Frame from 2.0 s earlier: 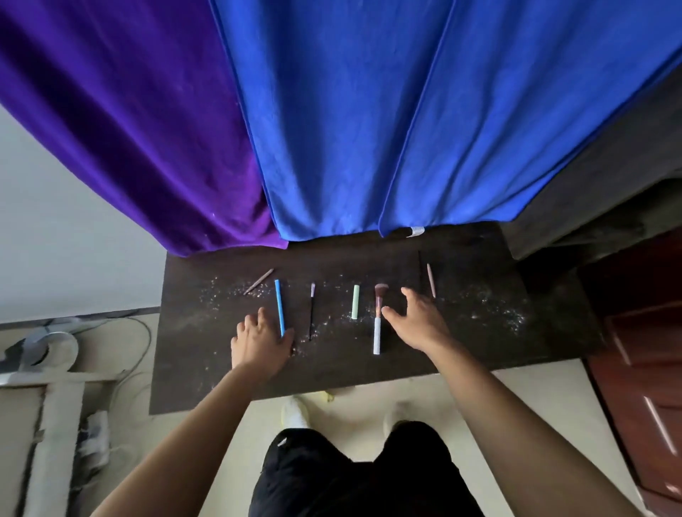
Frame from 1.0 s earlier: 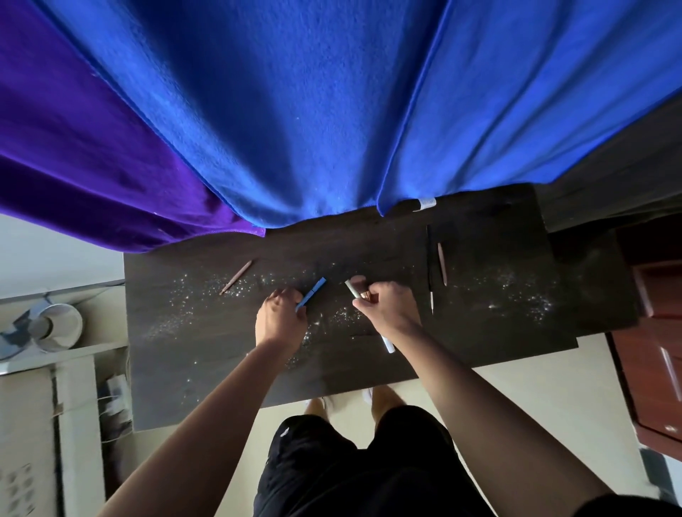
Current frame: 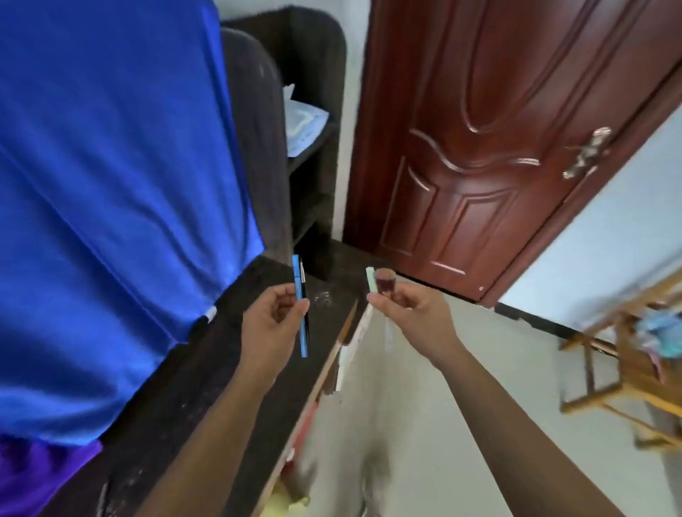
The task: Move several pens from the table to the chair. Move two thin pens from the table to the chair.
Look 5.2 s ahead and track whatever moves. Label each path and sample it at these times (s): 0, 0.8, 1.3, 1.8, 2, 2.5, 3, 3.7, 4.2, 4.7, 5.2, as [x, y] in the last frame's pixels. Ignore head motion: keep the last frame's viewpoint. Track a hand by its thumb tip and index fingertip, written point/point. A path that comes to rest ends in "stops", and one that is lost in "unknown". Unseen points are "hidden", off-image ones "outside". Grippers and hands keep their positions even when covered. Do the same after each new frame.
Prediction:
blue pen and small black brush: [300, 305] outside outside outside outside outside outside outside outside outside hidden
white makeup brush and pale green stick: [382, 300] outside outside outside outside outside outside outside outside outside hidden
left hand: [306, 302]/[303, 291] outside outside outside outside outside outside outside/[681, 364] outside outside outside
right hand: [370, 296]/[387, 316] outside outside outside outside outside outside outside outside outside outside

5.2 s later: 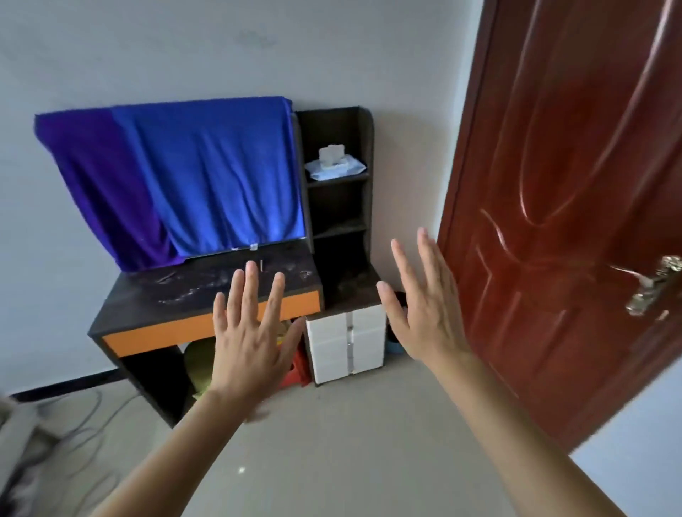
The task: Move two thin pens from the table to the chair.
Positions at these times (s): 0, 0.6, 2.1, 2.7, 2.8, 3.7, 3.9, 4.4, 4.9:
thin brown pencil: [165, 277] [165, 277] [168, 275] [181, 271] [182, 269] [240, 215] [258, 223] [272, 313] outside
thin black brush and pink pen: [260, 267] [260, 267] [244, 276] [234, 282] [234, 282] [277, 237] [286, 250] [295, 387] outside
left hand: [297, 321]/[274, 279] [204, 279]/[187, 260] [176, 277]/[168, 270] [184, 271]/[187, 271] [185, 268]/[187, 268] [241, 220]/[245, 217] [261, 229]/[267, 225] [290, 319]/[282, 313] outside
right hand: [385, 283]/[400, 241] [254, 257]/[262, 238] [239, 271]/[244, 272] [235, 273]/[240, 277] [235, 272]/[239, 276] [272, 231]/[272, 230] [282, 244]/[283, 243] [288, 376]/[287, 376] outside

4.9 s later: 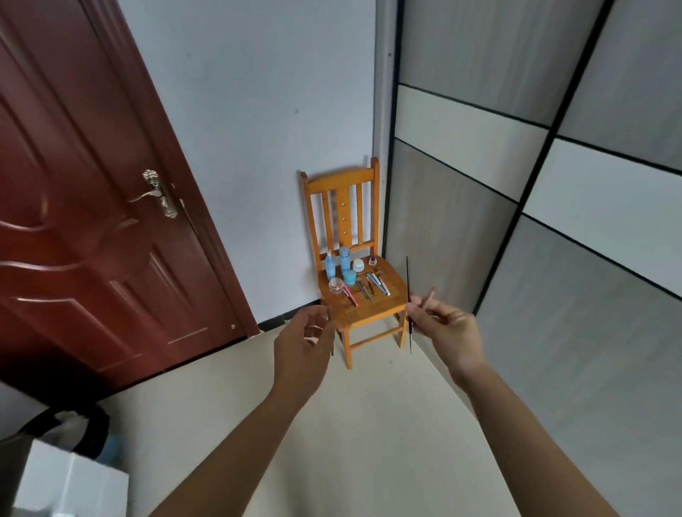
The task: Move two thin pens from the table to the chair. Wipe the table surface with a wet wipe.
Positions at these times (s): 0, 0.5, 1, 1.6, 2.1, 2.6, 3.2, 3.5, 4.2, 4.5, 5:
thin brown pencil: [330, 330] [344, 219] [352, 183] [355, 252] [358, 291] [355, 291] [355, 291] hidden hidden hidden hidden
thin black brush and pink pen: [415, 306] [399, 204] [388, 178] [377, 250] [371, 288] [369, 286] [369, 286] hidden hidden hidden hidden
left hand: [331, 325]/[331, 312] [343, 217]/[342, 212] [352, 184]/[350, 179] [354, 248]/[351, 249] [358, 288]/[354, 289] [348, 231]/[335, 227] [269, 159]/[242, 149] [167, 227]/[115, 231] outside outside outside
right hand: [407, 308]/[407, 302] [397, 210]/[395, 204] [387, 182]/[385, 179] [374, 252]/[373, 252] [370, 285]/[372, 287] [373, 218]/[375, 217] [300, 130]/[294, 113] [193, 179]/[175, 156] outside outside outside

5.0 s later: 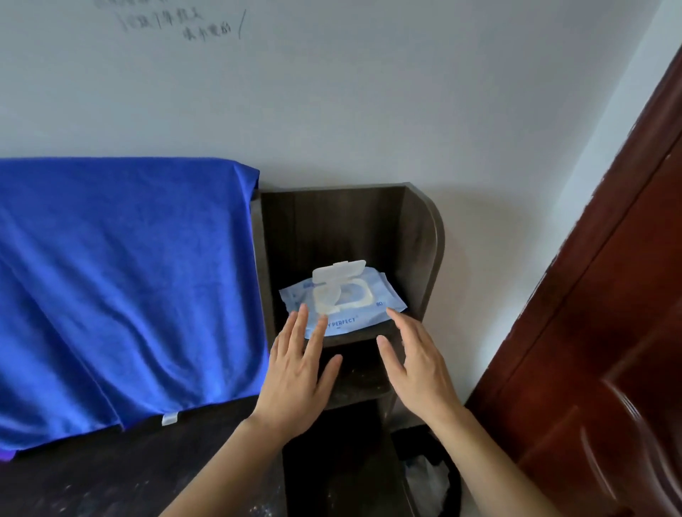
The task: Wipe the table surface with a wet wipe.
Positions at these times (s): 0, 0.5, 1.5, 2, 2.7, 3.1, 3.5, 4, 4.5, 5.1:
white wet wipe: hidden hidden hidden hidden hidden hidden [347, 294] [349, 293] [365, 276] [394, 240]
left hand: [338, 358]/[322, 313] [351, 330]/[334, 296] [351, 341]/[313, 302] [348, 334]/[313, 304] [348, 336]/[313, 304] [349, 336]/[313, 304] [349, 336]/[313, 302] [349, 335]/[315, 300] stops
right hand: [382, 338]/[389, 307] [366, 298]/[366, 283] [345, 297]/[345, 284] [340, 296]/[343, 289] [341, 298]/[342, 293] [348, 296]/[346, 291] [349, 293]/[351, 290] [360, 283]/[359, 289] [376, 250]/[370, 257] [417, 185]/[412, 193]

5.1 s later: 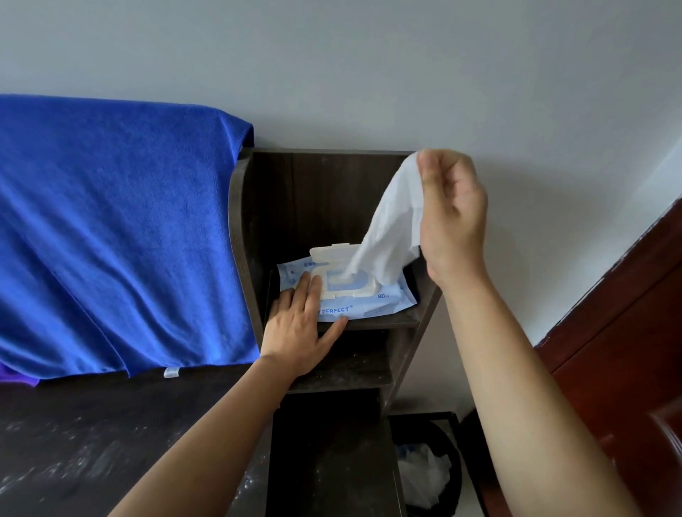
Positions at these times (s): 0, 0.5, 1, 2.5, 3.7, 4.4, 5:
white wet wipe: [392, 222] [379, 312] [295, 393] [208, 455] [187, 446] [210, 478] [202, 470]
left hand: [341, 317]/[314, 278] [330, 332]/[309, 294] [203, 457]/[174, 421] [147, 506]/[127, 480] [145, 504]/[128, 478] [143, 502]/[128, 478] [139, 503]/[128, 478]
right hand: [429, 152]/[422, 162] [395, 247]/[393, 251] [280, 352]/[284, 359] [184, 472]/[207, 426] [164, 465]/[172, 429] [187, 501]/[200, 455] [175, 490]/[192, 447]

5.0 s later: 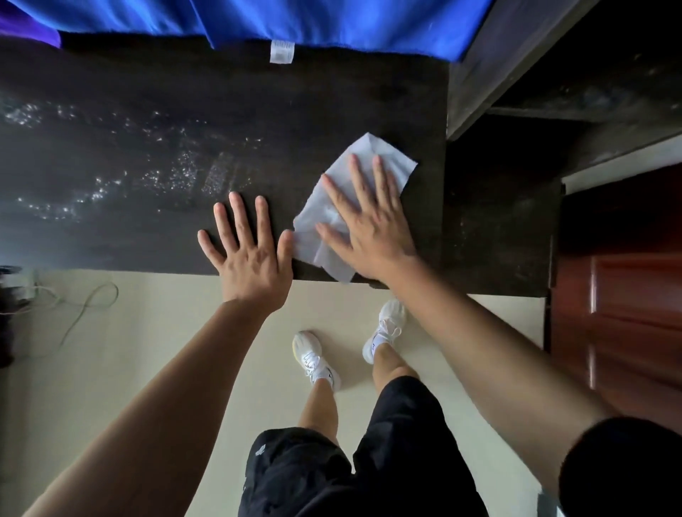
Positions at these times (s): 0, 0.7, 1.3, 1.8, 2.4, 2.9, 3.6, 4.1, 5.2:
white wet wipe: [352, 207] [258, 205] [281, 104] [250, 107] [232, 180] [111, 188] [98, 138] [127, 110] [120, 221]
left hand: [283, 232]/[256, 202] [191, 242]/[151, 211] [193, 240]/[157, 208] [191, 241]/[155, 209] [74, 203]/[45, 185] [16, 194]/[27, 175] [50, 202]/[33, 172] [42, 202]/[30, 171] outside
right hand: [322, 224]/[332, 177] [227, 226]/[234, 174] [251, 111]/[267, 69] [241, 98]/[243, 58] [213, 199]/[207, 150] [82, 203]/[98, 155] [71, 155]/[79, 109] [91, 118]/[116, 75] [90, 246]/[107, 193]

